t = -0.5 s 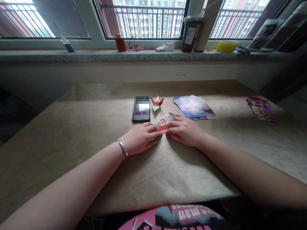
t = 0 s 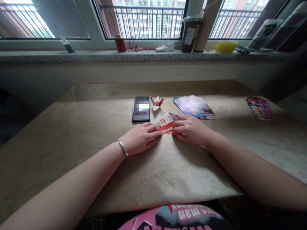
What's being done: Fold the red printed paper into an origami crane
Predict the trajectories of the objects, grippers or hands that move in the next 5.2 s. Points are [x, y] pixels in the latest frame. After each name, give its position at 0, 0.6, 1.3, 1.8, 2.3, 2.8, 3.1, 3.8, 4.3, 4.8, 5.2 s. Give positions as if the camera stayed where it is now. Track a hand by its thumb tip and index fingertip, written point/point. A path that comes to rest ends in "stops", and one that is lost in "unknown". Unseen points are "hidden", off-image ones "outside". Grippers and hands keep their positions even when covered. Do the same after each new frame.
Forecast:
red and blue printed paper: [167, 125] [168, 125] [168, 125] [168, 125] [166, 124] [165, 124] [165, 124] [164, 129] [165, 131] stops
left hand: [158, 141]/[163, 135] [157, 141]/[163, 135] [156, 139]/[160, 136] [154, 138]/[157, 138] [158, 142]/[164, 139] [154, 143]/[156, 146] [154, 143]/[156, 146] [160, 142]/[162, 129] [160, 143]/[163, 131] [160, 144]/[164, 133] [160, 144]/[165, 133]
right hand: [175, 133]/[173, 135] [182, 133]/[180, 136] [187, 133]/[183, 138] [187, 132]/[186, 136] [174, 132]/[169, 133] [176, 130]/[171, 131] [177, 127]/[173, 129] [173, 129]/[170, 128] [169, 129]/[165, 117] [169, 132]/[165, 117] [175, 123]/[172, 115]

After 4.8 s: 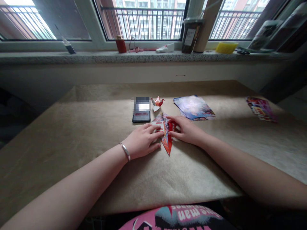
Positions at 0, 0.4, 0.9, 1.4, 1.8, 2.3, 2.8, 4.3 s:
left hand: [161, 145]/[165, 134] [160, 144]/[165, 134] [160, 145]/[164, 134] [160, 143]/[164, 135] [160, 143]/[162, 125] [159, 139]/[165, 122] [158, 140]/[162, 137] [148, 135]/[148, 137]
right hand: [169, 133]/[165, 118] [176, 124]/[172, 116] [178, 130]/[171, 127] [174, 137]/[167, 125] [173, 145]/[165, 124] [172, 139]/[165, 124] [174, 138]/[169, 128] [187, 133]/[180, 132]

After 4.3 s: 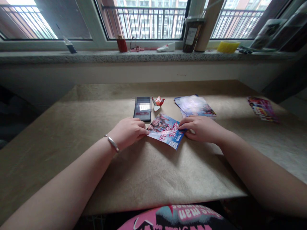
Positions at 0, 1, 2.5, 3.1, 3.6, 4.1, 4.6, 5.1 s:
red and blue printed paper: [166, 130] [163, 127] [163, 125] [165, 130] [163, 132] [161, 128] [161, 127] [159, 124]
left hand: [147, 134]/[147, 135] [149, 136]/[146, 135] [147, 134]/[145, 129] [148, 131]/[149, 132] [149, 127]/[147, 130] [154, 140]/[156, 137] [153, 140]/[152, 139] [160, 144]/[154, 141]
right hand: [186, 132]/[179, 131] [182, 134]/[178, 135] [181, 129]/[182, 129] [185, 134]/[184, 135] [184, 136]/[181, 138] [178, 136]/[173, 136] [175, 137]/[173, 138] [172, 133]/[172, 135]

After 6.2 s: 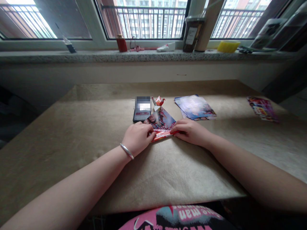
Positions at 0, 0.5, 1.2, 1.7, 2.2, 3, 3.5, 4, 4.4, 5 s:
left hand: [155, 133]/[151, 135] [158, 139]/[156, 136] [155, 137]/[156, 133] [156, 136]/[156, 132] [157, 135]/[156, 132] [157, 136]/[158, 132] [157, 136]/[158, 133] [159, 138]/[161, 132] [159, 139]/[162, 131] [160, 141]/[163, 131]

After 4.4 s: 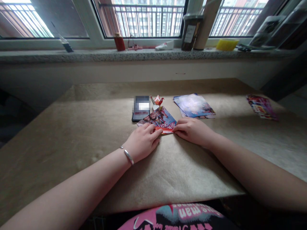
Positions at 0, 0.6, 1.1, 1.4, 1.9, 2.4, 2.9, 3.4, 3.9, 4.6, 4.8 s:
left hand: [159, 139]/[162, 131] [160, 141]/[163, 131] [160, 141]/[164, 131] [163, 146]/[164, 131] [163, 148]/[165, 134] [163, 147]/[167, 135] stops
right hand: [176, 132]/[174, 133] [176, 132]/[174, 134] [176, 132]/[173, 134] [176, 131]/[174, 134] [176, 132]/[174, 135] [175, 133]/[170, 135] [174, 134]/[169, 136] [174, 134]/[170, 136] [179, 132]/[175, 135] [188, 130]/[184, 134] [189, 130]/[185, 134]

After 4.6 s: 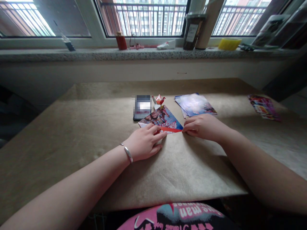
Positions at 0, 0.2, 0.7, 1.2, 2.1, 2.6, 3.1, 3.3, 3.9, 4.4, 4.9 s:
left hand: [162, 146]/[166, 135] [163, 146]/[166, 135] [162, 146]/[166, 135] [162, 146]/[166, 135] [163, 146]/[167, 134] [163, 144]/[167, 134] [158, 140]/[162, 136] [156, 141]/[162, 136] [154, 140]/[159, 138] [152, 139]/[156, 140] [150, 138]/[152, 141]
right hand: [189, 130]/[185, 133] [190, 130]/[186, 134] [192, 129]/[189, 134] [189, 129]/[184, 131] [174, 134]/[169, 136] [175, 134]/[169, 136] [175, 134]/[169, 135] [176, 135]/[169, 136] [176, 136]/[167, 136] [178, 136]/[170, 137] [180, 136]/[172, 137]

